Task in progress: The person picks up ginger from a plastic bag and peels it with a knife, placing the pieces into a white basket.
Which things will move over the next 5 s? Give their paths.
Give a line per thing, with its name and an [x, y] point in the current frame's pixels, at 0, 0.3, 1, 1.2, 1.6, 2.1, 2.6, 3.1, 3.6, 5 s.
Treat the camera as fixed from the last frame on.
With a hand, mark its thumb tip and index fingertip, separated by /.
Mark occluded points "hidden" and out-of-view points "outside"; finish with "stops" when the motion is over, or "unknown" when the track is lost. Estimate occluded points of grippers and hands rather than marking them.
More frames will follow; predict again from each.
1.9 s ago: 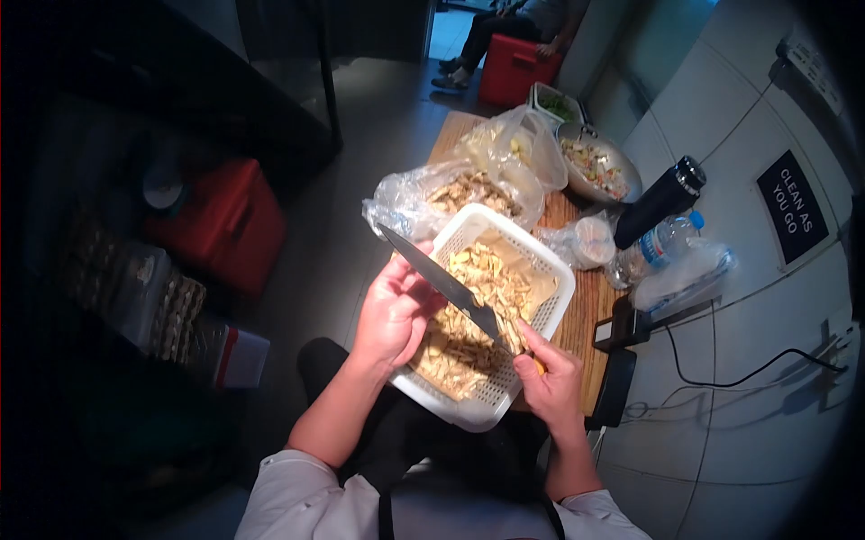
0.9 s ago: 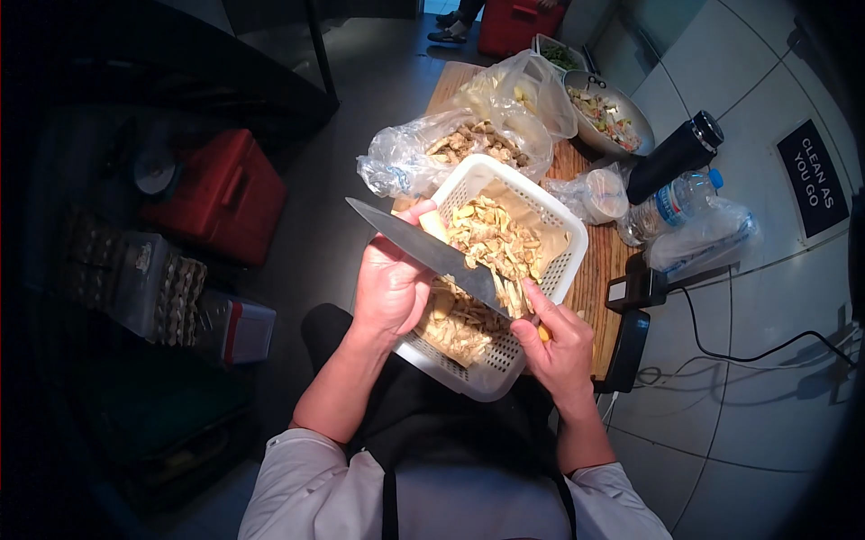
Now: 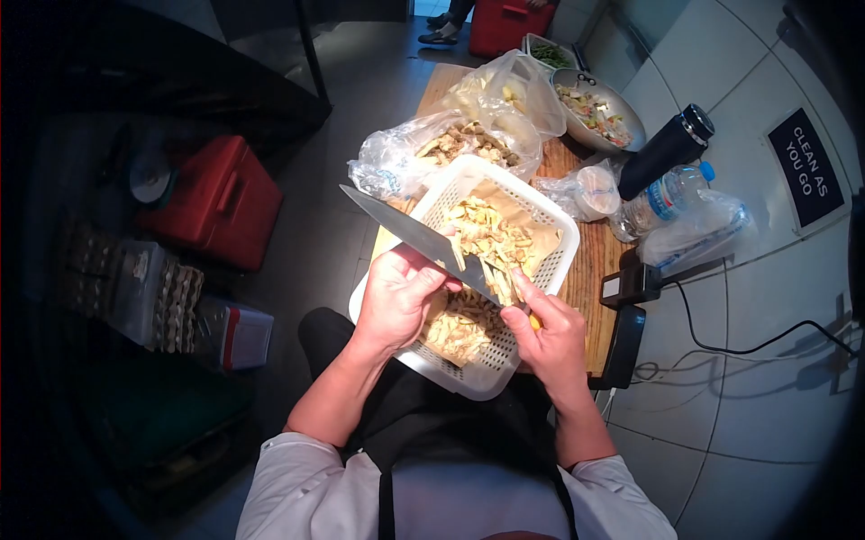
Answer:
yellow-handled kitchen knife: [449, 256] [465, 238] [457, 264] [458, 263] [460, 251] [457, 269] [458, 269] [460, 259] [475, 250] [464, 264]
single ginger piece: [443, 271] [467, 273] [430, 219] [433, 223] [460, 273] [441, 232] [441, 229] [458, 275] [464, 274] [451, 273]
left hand: [446, 264]/[452, 235] [461, 272]/[469, 251] [429, 233]/[422, 196] [431, 239]/[425, 203] [459, 271]/[463, 248] [435, 252]/[436, 213] [434, 248]/[442, 219] [451, 267]/[464, 243] [454, 274]/[466, 254] [441, 256]/[453, 227]
right hand: [501, 313]/[518, 272] [509, 296]/[527, 259] [508, 321]/[525, 281] [507, 322]/[525, 282] [508, 309]/[526, 271] [507, 326]/[526, 286] [509, 326]/[528, 285] [511, 317]/[531, 277] [520, 309]/[536, 273] [514, 319]/[533, 279]

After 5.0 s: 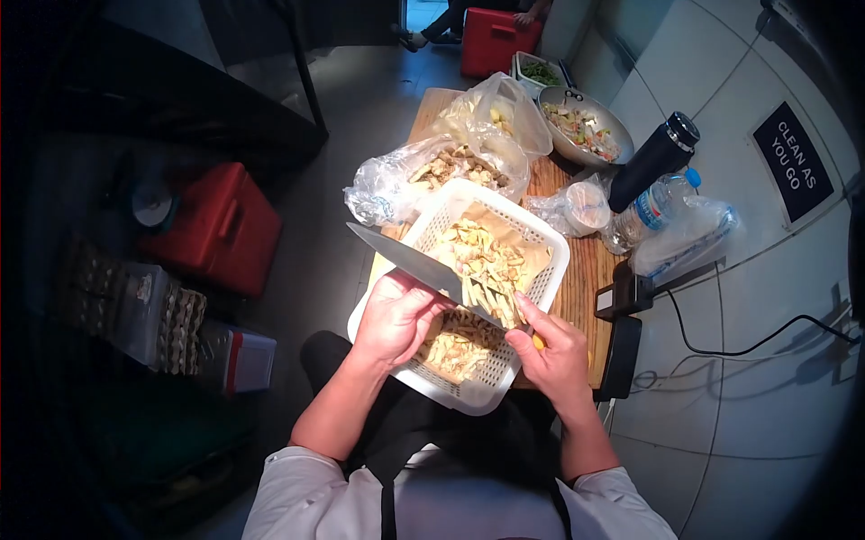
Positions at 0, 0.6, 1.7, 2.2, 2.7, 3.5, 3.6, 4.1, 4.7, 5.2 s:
yellow-handled kitchen knife: [454, 285] [484, 263] [581, 334] [525, 284] [485, 290] [475, 289] [473, 289] [469, 290] [473, 291] [476, 294]
single ginger piece: [443, 294] [432, 315] hidden hidden [432, 326] stops
clear plastic bag of unpeeled ginger: [435, 174] [435, 174] [435, 174] [435, 174] [444, 161] [459, 165] [462, 162] [462, 162] [524, 133] [524, 133]
left hand: [431, 278]/[443, 251] [451, 321]/[462, 303] [454, 323]/[463, 253] [453, 351]/[471, 322] [516, 138]/[521, 142] [437, 154]/[425, 130] [433, 150]/[419, 118] [421, 137]/[419, 130] [473, 157]/[488, 152] [483, 173]/[491, 169]
right hand: [505, 336]/[521, 297] [516, 324]/[554, 266] [614, 378]/[645, 301] [541, 336]/[571, 280] [504, 325]/[522, 269] [507, 327]/[520, 269] [506, 327]/[518, 272] [503, 330]/[517, 277] stops

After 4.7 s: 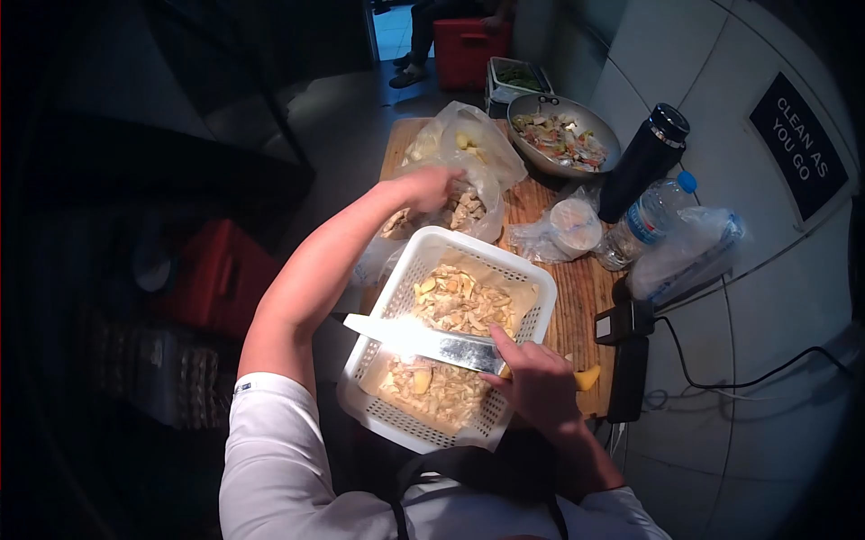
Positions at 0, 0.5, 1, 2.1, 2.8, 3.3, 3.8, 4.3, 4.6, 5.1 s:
yellow-handled kitchen knife: [451, 348] [454, 351] [454, 352] [461, 355] [463, 354] [462, 354] [455, 350] [473, 305] [482, 300] [419, 360]
handful of small ginger pieces: hidden hidden hidden hidden hidden hidden [473, 191] [353, 336] [373, 340] [381, 343]
left hand: [443, 195]/[458, 186] [458, 209]/[466, 202] [457, 205]/[451, 203] [468, 213]/[470, 211] [464, 221]/[470, 206] [464, 213]/[459, 200] [491, 197]/[495, 188] [326, 338]/[350, 306] [354, 329]/[377, 309] [404, 350]/[403, 329]
right hand: [490, 384]/[497, 333] [490, 384]/[499, 334] [491, 386]/[497, 335] [487, 381]/[496, 332] [483, 383]/[495, 335] [485, 382]/[497, 334] [482, 382]/[496, 337] [486, 370]/[511, 321] [485, 382]/[500, 337] [466, 409]/[481, 359]

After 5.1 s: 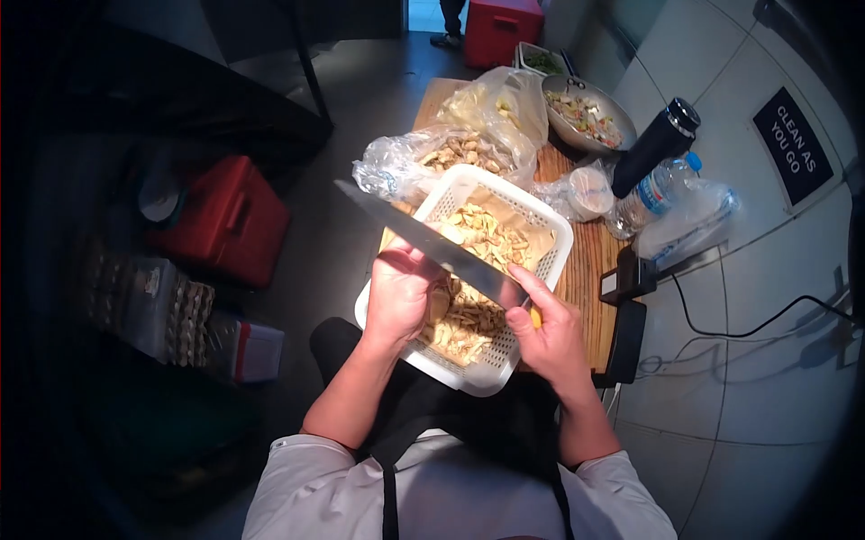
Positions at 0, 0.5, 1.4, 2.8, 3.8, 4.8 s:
handful of small ginger pieces: [424, 243] [441, 249] [448, 250] [454, 246] [448, 291] [453, 301]
left hand: [447, 250]/[448, 233] [440, 262]/[441, 240] [445, 266]/[439, 242] [445, 262]/[446, 233] [449, 269]/[452, 242] [463, 282]/[466, 260]

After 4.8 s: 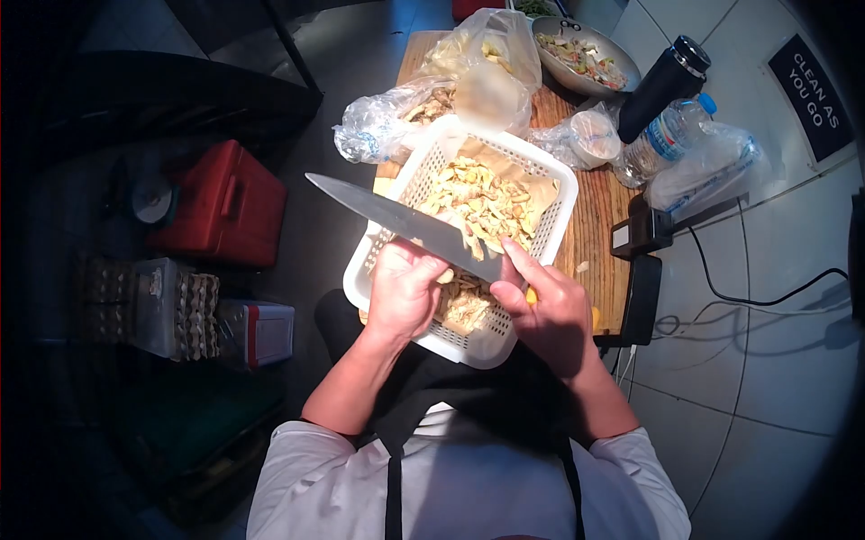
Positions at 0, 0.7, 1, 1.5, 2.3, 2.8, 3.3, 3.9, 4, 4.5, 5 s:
yellow-handled kitchen knife: [441, 239] [439, 255] [436, 237] [427, 252] [432, 252] [431, 250] [430, 242] [430, 248] [428, 249] [431, 253] [436, 250]
handful of small ginger pieces: [441, 270] [437, 232] [456, 293] [432, 236] [427, 225] [426, 226] [435, 277] [435, 275] [434, 277] [439, 235] [430, 277]
left hand: [449, 247]/[453, 222] [442, 247]/[443, 212] [455, 275]/[463, 257] [422, 234]/[412, 206] [421, 233]/[412, 204] [419, 235]/[409, 203] [436, 243]/[431, 214] [437, 239]/[438, 213] [438, 237]/[439, 215] [426, 249]/[431, 223] [437, 244]/[440, 226]
right hand: [492, 288]/[508, 244] [489, 303]/[509, 258] [488, 286]/[505, 244] [484, 303]/[498, 260] [487, 302]/[506, 257] [486, 301]/[507, 257] [479, 293]/[500, 250] [479, 298]/[502, 253] [477, 298]/[500, 253] [485, 302]/[503, 253] [487, 295]/[507, 248]

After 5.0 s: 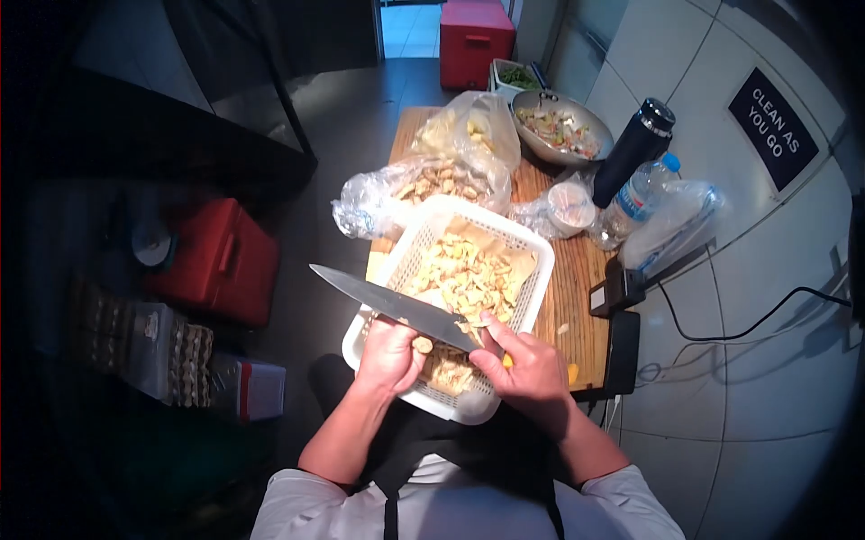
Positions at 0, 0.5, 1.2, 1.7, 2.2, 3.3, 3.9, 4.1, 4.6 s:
yellow-handled kitchen knife: [427, 320] [424, 319] [424, 324] [429, 302] [432, 313] [425, 318] stops
handful of small ginger pieces: [422, 343] [423, 301] [426, 302] [450, 347] [422, 339] [430, 351] [428, 301] [429, 298] [431, 350]
left hand: [427, 315]/[430, 298] [416, 303]/[429, 296] [417, 310]/[424, 293] [444, 335]/[452, 325] [424, 312]/[425, 293] [437, 328]/[443, 312] [415, 308]/[421, 287] [420, 309]/[426, 289] [434, 324]/[438, 310]

